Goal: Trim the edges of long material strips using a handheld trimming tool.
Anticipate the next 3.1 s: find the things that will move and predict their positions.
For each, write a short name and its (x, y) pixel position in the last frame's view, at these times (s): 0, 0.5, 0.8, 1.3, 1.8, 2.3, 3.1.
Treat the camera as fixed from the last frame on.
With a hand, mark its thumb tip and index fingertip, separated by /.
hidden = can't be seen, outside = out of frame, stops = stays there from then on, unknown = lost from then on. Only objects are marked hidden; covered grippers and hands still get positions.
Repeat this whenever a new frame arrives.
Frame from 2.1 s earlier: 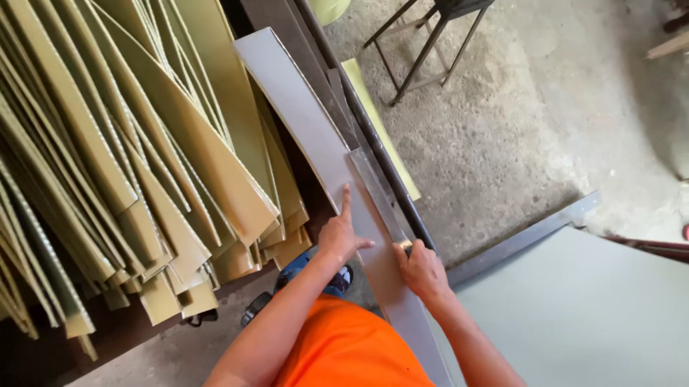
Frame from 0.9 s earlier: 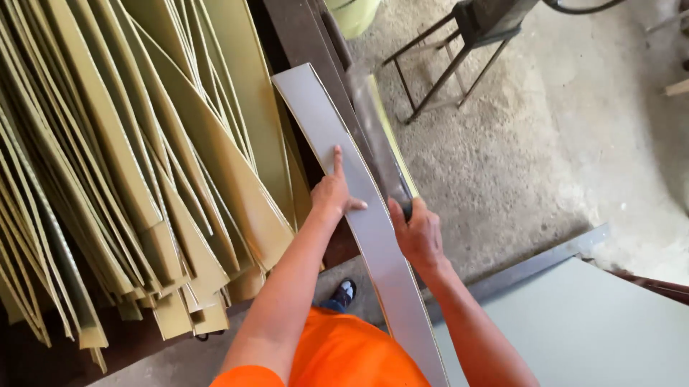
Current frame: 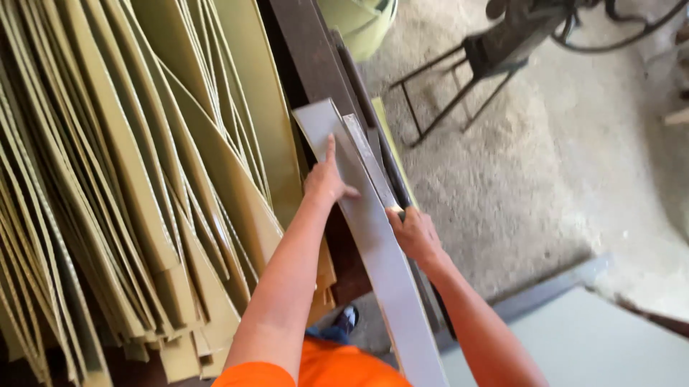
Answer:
flat metal trimming tool with dark handle: (375, 174) (375, 118) (374, 116) (382, 187) (415, 220) (455, 324) (528, 270)
long curved grey and yellow strip: (379, 247) (381, 249) (381, 246) (381, 251) (382, 255) (380, 268) (468, 239)
left hand: (359, 201)/(326, 137) (360, 202)/(328, 139) (360, 203)/(327, 139) (361, 202)/(327, 138) (357, 202)/(323, 138) (354, 181)/(305, 137) (464, 222)/(489, 229)
right hand: (388, 211)/(405, 223) (377, 172)/(393, 185) (381, 162)/(397, 177) (389, 220)/(406, 230) (417, 269)/(430, 284) (426, 371)/(435, 377) (491, 318)/(499, 320)

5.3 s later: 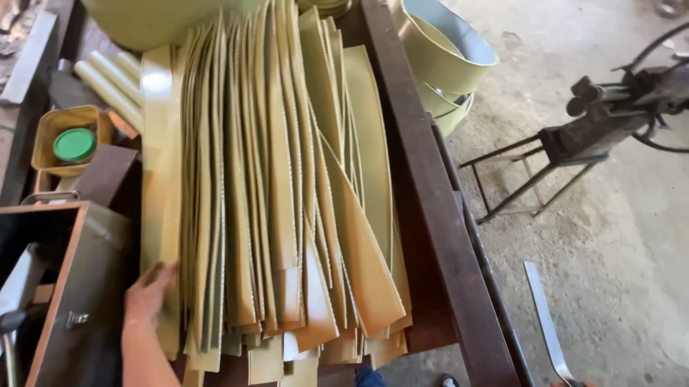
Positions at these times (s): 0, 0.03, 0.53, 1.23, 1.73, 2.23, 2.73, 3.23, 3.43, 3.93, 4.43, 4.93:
flat metal trimming tool with dark handle: (548, 326) (547, 326) (534, 333) (568, 305) (571, 385) (536, 378) (524, 369) (548, 354) (542, 382) (504, 359) (504, 373) (539, 332)
long curved grey and yellow strip: (160, 199) (160, 199) (156, 189) (376, 235) (423, 205) (444, 205) (446, 211) (445, 213) (445, 214) (444, 210) (447, 211) (447, 215)
left hand: (173, 265)/(150, 263) (165, 264)/(141, 263) (184, 255)/(147, 254) (380, 330)/(375, 318) (435, 287)/(405, 285) (470, 272)/(437, 260) (472, 279)/(453, 257) (468, 278)/(450, 258) (468, 278)/(450, 257) stops

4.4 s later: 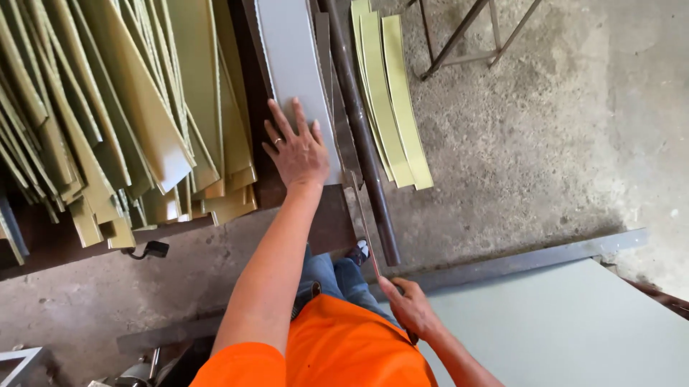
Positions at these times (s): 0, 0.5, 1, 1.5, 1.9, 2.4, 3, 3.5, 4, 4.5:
flat metal trimming tool with dark handle: (367, 239) (405, 196) (376, 199) (444, 154) (377, 177) (368, 163) (353, 189) (418, 145) (430, 150) (387, 169)
long curved grey and yellow strip: (290, 48) (292, 55) (294, 44) (281, 48) (285, 41) (284, 24) (288, 64) (291, 73) (290, 82) (289, 82)
left hand: (318, 127)/(297, 101) (316, 128)/(296, 103) (320, 131)/(301, 105) (317, 119)/(308, 91) (317, 118)/(309, 89) (320, 115)/(310, 88) (319, 124)/(312, 96) (321, 133)/(314, 106) (309, 110)/(302, 84) (311, 110)/(304, 84)
right hand: (391, 276)/(398, 289) (385, 238)/(386, 258) (383, 234)/(392, 259) (419, 208)/(411, 226) (391, 202)/(390, 226) (378, 212)/(382, 236) (379, 225)/(381, 244) (381, 200)/(383, 226) (423, 194)/(416, 217) (371, 184)/(373, 208)

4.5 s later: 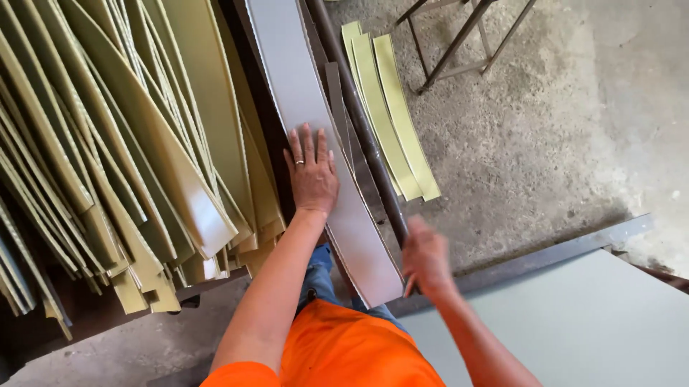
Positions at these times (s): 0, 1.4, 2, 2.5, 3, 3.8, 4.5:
flat metal trimming tool with dark handle: (416, 210) (455, 298) (412, 280) (423, 280) (426, 241) (406, 240) (414, 209)
long curved grey and yellow strip: (307, 129) (341, 191) (341, 196) (335, 184) (336, 184) (340, 208) (343, 202)
left hand: (331, 154)/(322, 129) (363, 203)/(360, 179) (362, 206)/(359, 179) (362, 204)/(351, 178) (358, 201)/(346, 177) (346, 175)/(337, 148) (328, 131)/(320, 104)
right hand: (402, 227)/(406, 247) (442, 349)/(458, 359) (447, 319)/(452, 343) (441, 291)/(441, 315) (436, 286)/(439, 305) (422, 255)/(428, 276) (412, 234)/(413, 252)

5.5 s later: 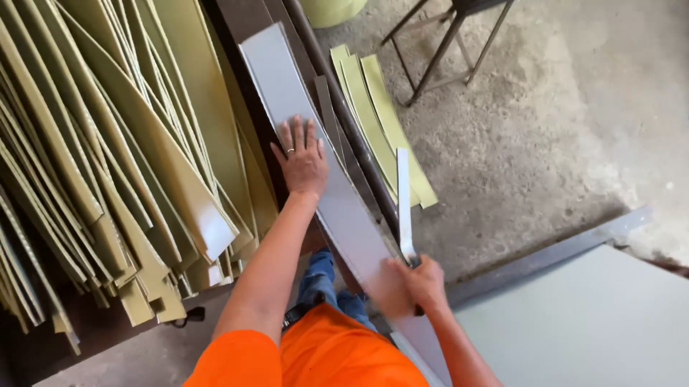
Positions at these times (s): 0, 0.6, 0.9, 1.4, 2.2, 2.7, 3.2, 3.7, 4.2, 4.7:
flat metal trimming tool with dark handle: (405, 213) (484, 231) (385, 230) (430, 187) (431, 162) (370, 192) (385, 159) (348, 166) (351, 167) (403, 187)
long curved grey and yellow strip: (344, 215) (367, 272) (361, 257) (354, 249) (356, 248) (354, 235) (350, 232) (349, 237) (351, 236) (354, 233)
left hand: (321, 146)/(310, 123) (329, 164)/(321, 141) (330, 163)/(322, 140) (327, 164)/(318, 140) (313, 133)/(304, 110) stops
right hand: (392, 264)/(409, 268) (470, 282)/(470, 301) (411, 268)/(419, 277) (414, 235)/(412, 255) (421, 209)/(424, 231) (385, 209)/(392, 230) (385, 191)/(392, 215) (362, 196)/(370, 215) (367, 174)/(372, 198) (405, 249)/(425, 244)

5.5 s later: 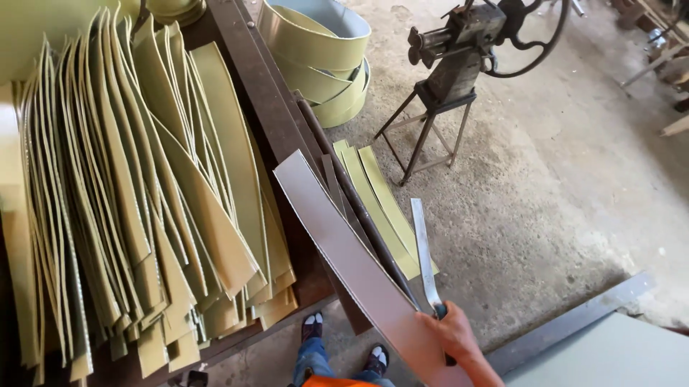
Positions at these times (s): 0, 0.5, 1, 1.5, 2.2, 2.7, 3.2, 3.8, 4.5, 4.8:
flat metal trimming tool with dark handle: (424, 258) (419, 259) (420, 257) (388, 190) (364, 255) (384, 291) (390, 301) (380, 293) (386, 305) (385, 303)
long curved grey and yellow strip: (361, 274) (354, 280) (360, 275) (348, 238) (294, 197) (294, 212) (298, 209) (295, 208) (296, 203) (296, 200)
right hand: (418, 314)/(435, 317) (416, 321)/(435, 325) (420, 315)/(437, 321) (381, 248)/(396, 254) (386, 299)/(396, 302) (414, 349)/(420, 349) (419, 361)/(431, 362) (400, 333)/(416, 340) (411, 350)/(428, 356) (404, 346)/(421, 351)

